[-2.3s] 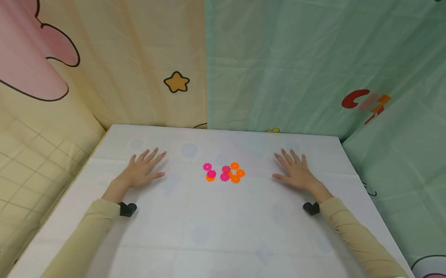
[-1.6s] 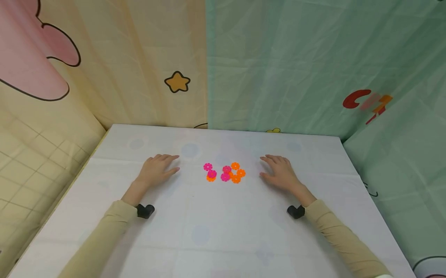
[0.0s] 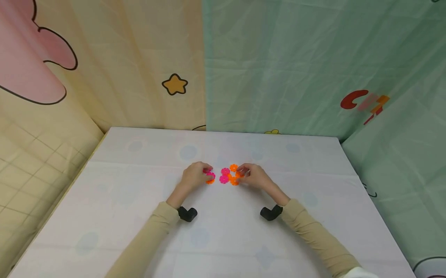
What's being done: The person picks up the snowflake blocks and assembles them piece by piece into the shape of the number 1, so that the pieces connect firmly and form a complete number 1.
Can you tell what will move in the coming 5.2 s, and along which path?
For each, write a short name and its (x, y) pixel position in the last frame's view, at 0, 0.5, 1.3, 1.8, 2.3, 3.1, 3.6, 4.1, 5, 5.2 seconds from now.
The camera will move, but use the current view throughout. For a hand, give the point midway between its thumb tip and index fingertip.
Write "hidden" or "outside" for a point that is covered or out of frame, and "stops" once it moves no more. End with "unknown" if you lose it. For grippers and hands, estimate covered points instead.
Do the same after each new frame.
pink snowflake block: (210, 175) (211, 175) (211, 175) (211, 174) (216, 171) (223, 165) stops
orange snowflake block: (234, 181) (234, 181) (235, 180) (235, 180) (235, 173) (233, 162) (231, 161) (231, 162) (228, 164) (227, 163)
left hand: (211, 174) (211, 176) (210, 176) (211, 176) (214, 171) (220, 164) stops
right hand: (235, 177) (234, 180) (235, 181) (235, 180) (235, 172) (233, 161) (232, 161) stops

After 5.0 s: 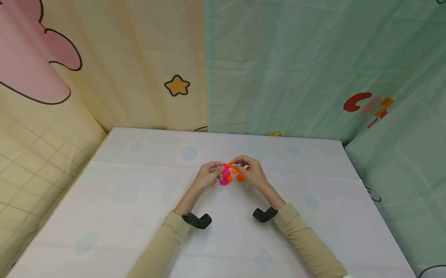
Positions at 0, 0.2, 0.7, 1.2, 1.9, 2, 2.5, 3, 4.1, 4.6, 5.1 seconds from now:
pink snowflake block: (224, 168) (224, 168) (220, 168) (212, 170) (207, 173) (207, 174) (209, 175) (218, 174) (220, 171) stops
orange snowflake block: (229, 165) (228, 165) (226, 165) (216, 164) (210, 165) (210, 166) (212, 168) (221, 167) (229, 168) stops
pink snowflake block: (224, 181) (224, 181) (224, 181) (224, 181) (223, 181) (223, 181) (224, 180) (227, 173) (235, 163) stops
left hand: (223, 167) (223, 167) (224, 168) (214, 167) (208, 169) (208, 170) (211, 170) (220, 170) (226, 170) stops
right hand: (231, 165) (230, 164) (229, 164) (231, 169) (222, 179) (222, 180) (224, 181) (230, 174) (234, 161) (233, 163) (232, 165)

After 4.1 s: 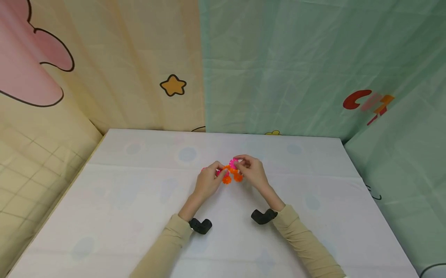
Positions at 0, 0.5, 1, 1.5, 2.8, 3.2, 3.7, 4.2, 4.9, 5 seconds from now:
pink snowflake block: (219, 172) (219, 172) (218, 172) (216, 175) (211, 178) (210, 179) (209, 179) (210, 180) hidden hidden
orange snowflake block: (227, 168) (226, 169) (225, 170) (222, 173) (215, 174) stops
pink snowflake block: (233, 164) (233, 165) (231, 167) (230, 169) (222, 173) (222, 174) (222, 174) stops
orange snowflake block: (238, 178) (238, 178) (238, 178) (238, 178) (238, 178) (238, 178) (237, 178) (237, 177) (237, 165) (237, 164)
right hand: (233, 162) (232, 164) (230, 166) (231, 167) (242, 177) (241, 178) (237, 179) (235, 177) (236, 165) (236, 164)

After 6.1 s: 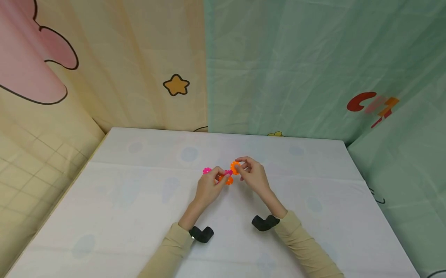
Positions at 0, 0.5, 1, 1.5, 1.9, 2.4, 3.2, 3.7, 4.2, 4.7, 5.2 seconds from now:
orange snowflake block: (221, 178) (220, 175) (220, 171) (218, 169) (215, 170) hidden hidden hidden hidden hidden hidden
pink snowflake block: (228, 172) (228, 170) (227, 167) (225, 166) (223, 167) (221, 167) (207, 165) (205, 165) (206, 164) stops
orange snowflake block: (235, 165) (234, 165) (234, 163) (232, 163) (230, 165) (227, 165) (214, 162) (212, 161) (213, 161) stops
left hand: (226, 177) (226, 174) (226, 171) (224, 171) (223, 169) (223, 169) (212, 165) (210, 164) (211, 164) stops
right hand: (234, 164) (233, 164) (233, 161) (232, 162) (231, 163) (229, 162) (228, 167) (223, 171) stops

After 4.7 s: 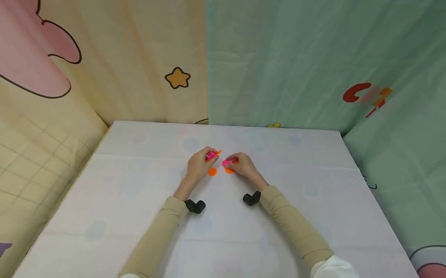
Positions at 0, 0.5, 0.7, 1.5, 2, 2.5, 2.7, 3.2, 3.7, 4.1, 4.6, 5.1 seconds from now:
pink snowflake block: (211, 155) (210, 154) (211, 153) (215, 155) (217, 155) (218, 153) (219, 153) (219, 154) (222, 154) (219, 157) (216, 159) (215, 162)
orange snowflake block: (218, 152) (218, 151) (217, 150) (222, 152) (224, 152) (227, 150) (227, 150) (227, 152) (229, 152) (226, 156) (223, 157) (221, 158)
pink snowflake block: (226, 164) (227, 163) (227, 162) (235, 153) (235, 149) (235, 146) (235, 147) (235, 148) (235, 150) (232, 153) (230, 155) (228, 155)
left hand: (216, 155) (215, 154) (215, 153) (220, 155) (222, 154) (225, 152) (225, 153) (225, 155) (226, 156) (224, 159) stops
right hand: (224, 163) (225, 163) (226, 163) (234, 151) (234, 146) (234, 144) (234, 145) (234, 145) (234, 147) (231, 152) stops

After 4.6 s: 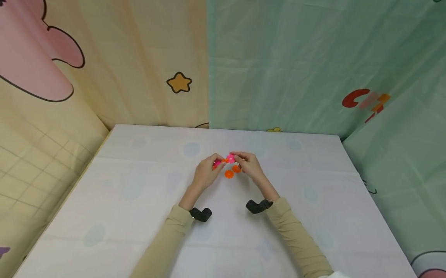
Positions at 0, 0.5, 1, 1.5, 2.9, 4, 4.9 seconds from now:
orange snowflake block: (236, 169) (236, 169) (236, 169) (237, 168) (238, 162) (235, 158) (235, 158)
right hand: (231, 155) (233, 156) (236, 162) (234, 166) (236, 161) (233, 154) (233, 153)

